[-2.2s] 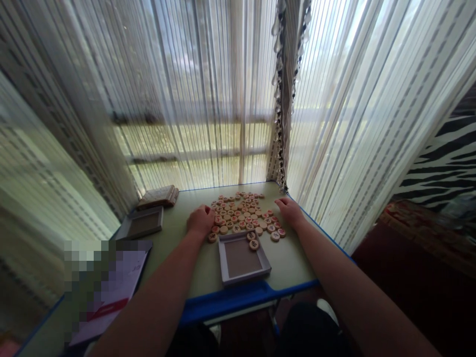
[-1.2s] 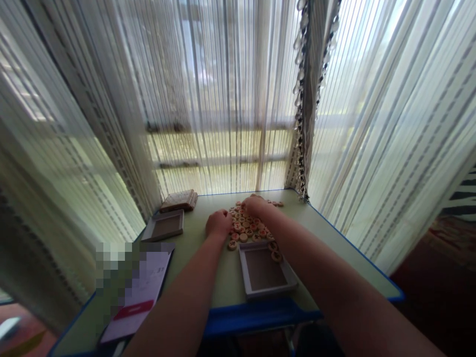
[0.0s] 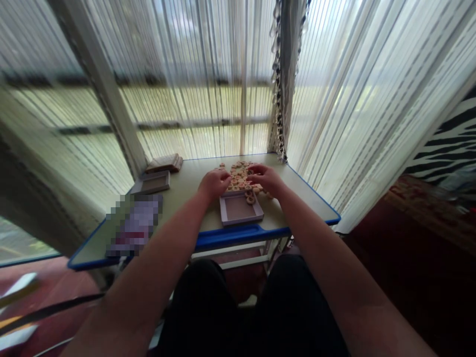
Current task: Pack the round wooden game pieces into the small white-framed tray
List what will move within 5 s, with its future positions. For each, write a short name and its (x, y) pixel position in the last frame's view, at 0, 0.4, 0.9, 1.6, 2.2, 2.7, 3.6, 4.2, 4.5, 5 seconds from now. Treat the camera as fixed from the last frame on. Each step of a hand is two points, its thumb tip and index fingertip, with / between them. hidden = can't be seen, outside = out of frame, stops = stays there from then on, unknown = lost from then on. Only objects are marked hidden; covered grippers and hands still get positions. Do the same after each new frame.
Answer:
left hand: (231, 179)/(231, 180) (235, 191)/(236, 191) (235, 187)/(236, 188) (235, 182)/(236, 184) (234, 183)/(237, 184) (234, 183)/(237, 184) (227, 173)/(223, 177) (205, 164)/(219, 173) (221, 177)/(218, 178) (208, 175)/(207, 178)
right hand: (247, 179)/(248, 171) (247, 187)/(249, 182) (246, 192)/(248, 187) (246, 190)/(249, 186) (247, 188)/(250, 186) (249, 197)/(250, 196) (257, 174)/(259, 180) (249, 168)/(243, 169) (247, 166)/(242, 158) (247, 165)/(243, 164)

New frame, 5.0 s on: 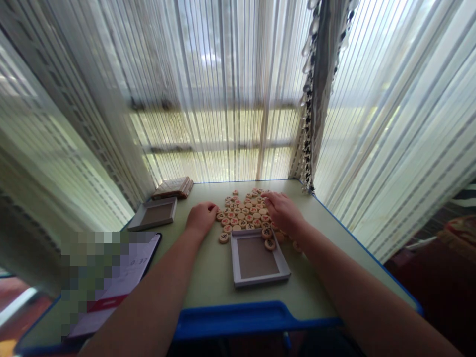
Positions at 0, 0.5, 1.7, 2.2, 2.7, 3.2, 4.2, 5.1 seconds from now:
left hand: (218, 207)/(217, 209) (222, 207)/(221, 210) (241, 218)/(240, 220) (239, 216)/(236, 215) (237, 210)/(233, 218) (228, 210)/(229, 210) (238, 216)/(235, 216) unknown
right hand: (267, 201)/(261, 197) (284, 208)/(276, 197) (265, 206)/(264, 206) (259, 213)/(260, 210) (259, 213)/(260, 212) (262, 213)/(259, 213) (269, 202)/(268, 190) (265, 206)/(262, 204)

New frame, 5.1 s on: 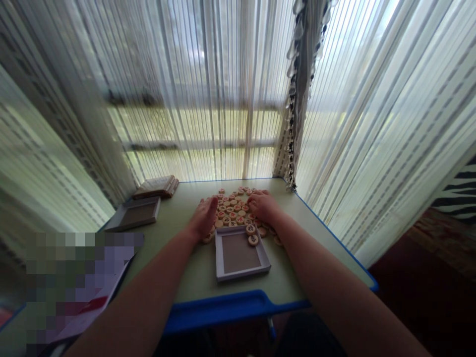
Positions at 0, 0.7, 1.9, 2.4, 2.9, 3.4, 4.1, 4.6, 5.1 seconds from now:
round wooden game piece: (253, 239) (253, 239) (253, 239) (253, 239) (253, 239) (241, 235) (246, 237) stops
right hand: (250, 203)/(247, 201) (252, 209)/(251, 205) (251, 216)/(250, 211) (244, 225)/(248, 224) (250, 190)/(252, 199) (245, 200)/(250, 208) (247, 195)/(251, 204) (247, 197)/(249, 205) (244, 201)/(246, 208)

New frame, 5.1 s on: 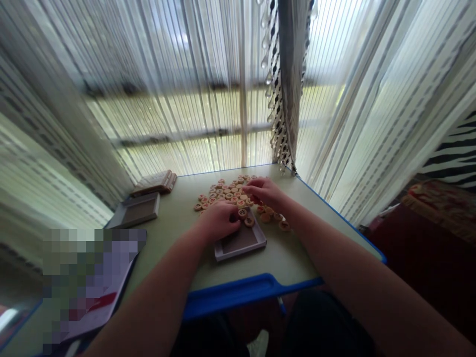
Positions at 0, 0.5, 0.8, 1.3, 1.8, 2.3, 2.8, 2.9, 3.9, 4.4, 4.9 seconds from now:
left hand: (238, 222)/(235, 223) (237, 217)/(234, 215) (240, 216)/(235, 214) (239, 214)/(236, 212) (240, 207)/(242, 197) (241, 205)/(243, 198) (240, 213)/(238, 204) (242, 216)/(240, 205) (236, 219)/(241, 211) (229, 214)/(239, 209) (209, 201)/(214, 201)
right hand: (244, 188)/(247, 195) (245, 190)/(247, 197) (242, 195)/(245, 201) (241, 198)/(241, 198) (245, 203)/(240, 197) (244, 207)/(240, 201) (247, 218)/(251, 212) (248, 220)/(251, 213) (250, 223)/(252, 218) stops

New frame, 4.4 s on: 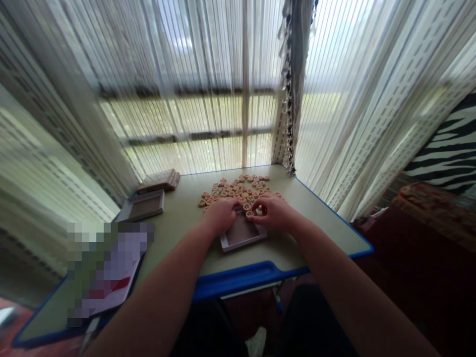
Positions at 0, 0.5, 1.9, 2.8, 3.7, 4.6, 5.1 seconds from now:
left hand: (231, 210)/(240, 206) (213, 198)/(217, 198) (227, 204)/(231, 205) (228, 210)/(237, 209) (200, 190)/(204, 184) (207, 199)/(207, 192) (205, 206)/(208, 202)
right hand: (251, 218)/(253, 213) (250, 218)/(253, 213) (266, 197)/(267, 198) (272, 207)/(269, 207) (264, 208)/(266, 207) (269, 202)/(268, 198) (265, 203)/(264, 202)

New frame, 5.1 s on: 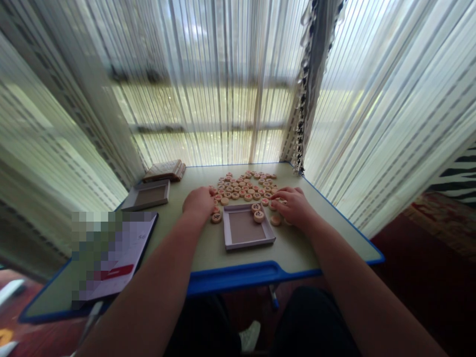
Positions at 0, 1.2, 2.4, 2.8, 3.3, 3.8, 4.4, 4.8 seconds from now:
round wooden game piece: hidden (255, 205) (260, 223) stops
left hand: (211, 200)/(215, 196) (250, 202)/(253, 192) (233, 205)/(239, 200) (234, 204)/(240, 200) (234, 205)/(241, 201) (239, 205)/(241, 202) (227, 187)/(221, 186) (229, 186)/(224, 191)
right hand: (273, 202)/(271, 201) (257, 207)/(258, 200) (261, 227)/(260, 223) (262, 226)/(259, 221) (264, 224)/(260, 220) (267, 206)/(265, 204) (287, 195)/(286, 201) (285, 198)/(281, 197)

